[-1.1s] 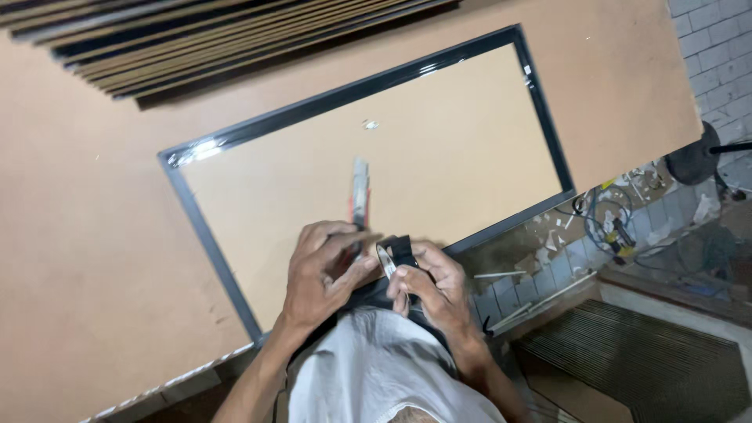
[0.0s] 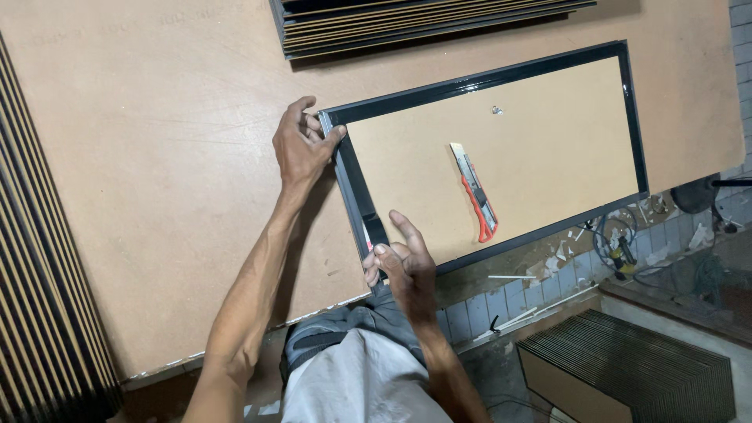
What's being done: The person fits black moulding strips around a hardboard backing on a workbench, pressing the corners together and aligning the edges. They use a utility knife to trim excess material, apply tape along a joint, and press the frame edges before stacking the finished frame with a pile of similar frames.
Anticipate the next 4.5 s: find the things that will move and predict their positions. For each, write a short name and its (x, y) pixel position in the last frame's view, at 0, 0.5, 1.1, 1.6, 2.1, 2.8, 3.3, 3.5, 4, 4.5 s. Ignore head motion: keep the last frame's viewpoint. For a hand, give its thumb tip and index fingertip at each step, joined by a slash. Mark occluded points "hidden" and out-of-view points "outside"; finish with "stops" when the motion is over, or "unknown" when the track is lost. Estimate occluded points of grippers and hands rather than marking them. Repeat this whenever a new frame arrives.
black-edged hardboard frame: (488, 153) (488, 153) (488, 153) (488, 153) (488, 153) (488, 153) (461, 178) (441, 167) (407, 175) (424, 142)
red utility knife: (475, 194) (475, 194) (475, 194) (475, 194) (491, 170) (410, 215) (351, 248) (344, 270) (322, 277) (468, 159)
roll of black tape: (378, 256) (405, 326) (390, 317) (387, 317) (381, 318) (385, 321) (457, 313) (603, 262) (629, 184) (640, 151)
left hand: (345, 129)/(316, 97) (344, 121)/(332, 125) (385, 230)/(362, 175) (381, 225)/(355, 150) (506, 200)/(498, 180) (314, 323)/(337, 285) (380, 284)/(342, 232) (373, 294)/(339, 258) (341, 300)/(317, 299) (491, 169)/(463, 153)
right hand: (381, 251)/(395, 215) (417, 337)/(423, 320) (397, 314)/(402, 300) (388, 309)/(392, 294) (374, 296)/(373, 306) (379, 298)/(377, 305) (466, 316)/(464, 311) (587, 261)/(607, 242) (609, 201)/(627, 175) (629, 157)/(638, 135)

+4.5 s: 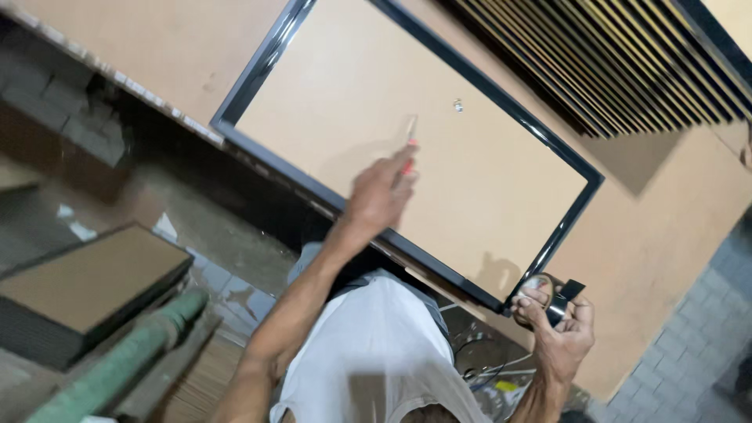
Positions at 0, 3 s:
red utility knife: (409, 153) (487, 161)
roll of black tape: (544, 301) (525, 304)
left hand: (414, 172)/(408, 139) (331, 182)/(311, 158)
right hand: (530, 296)/(555, 288) (510, 298)/(517, 296)

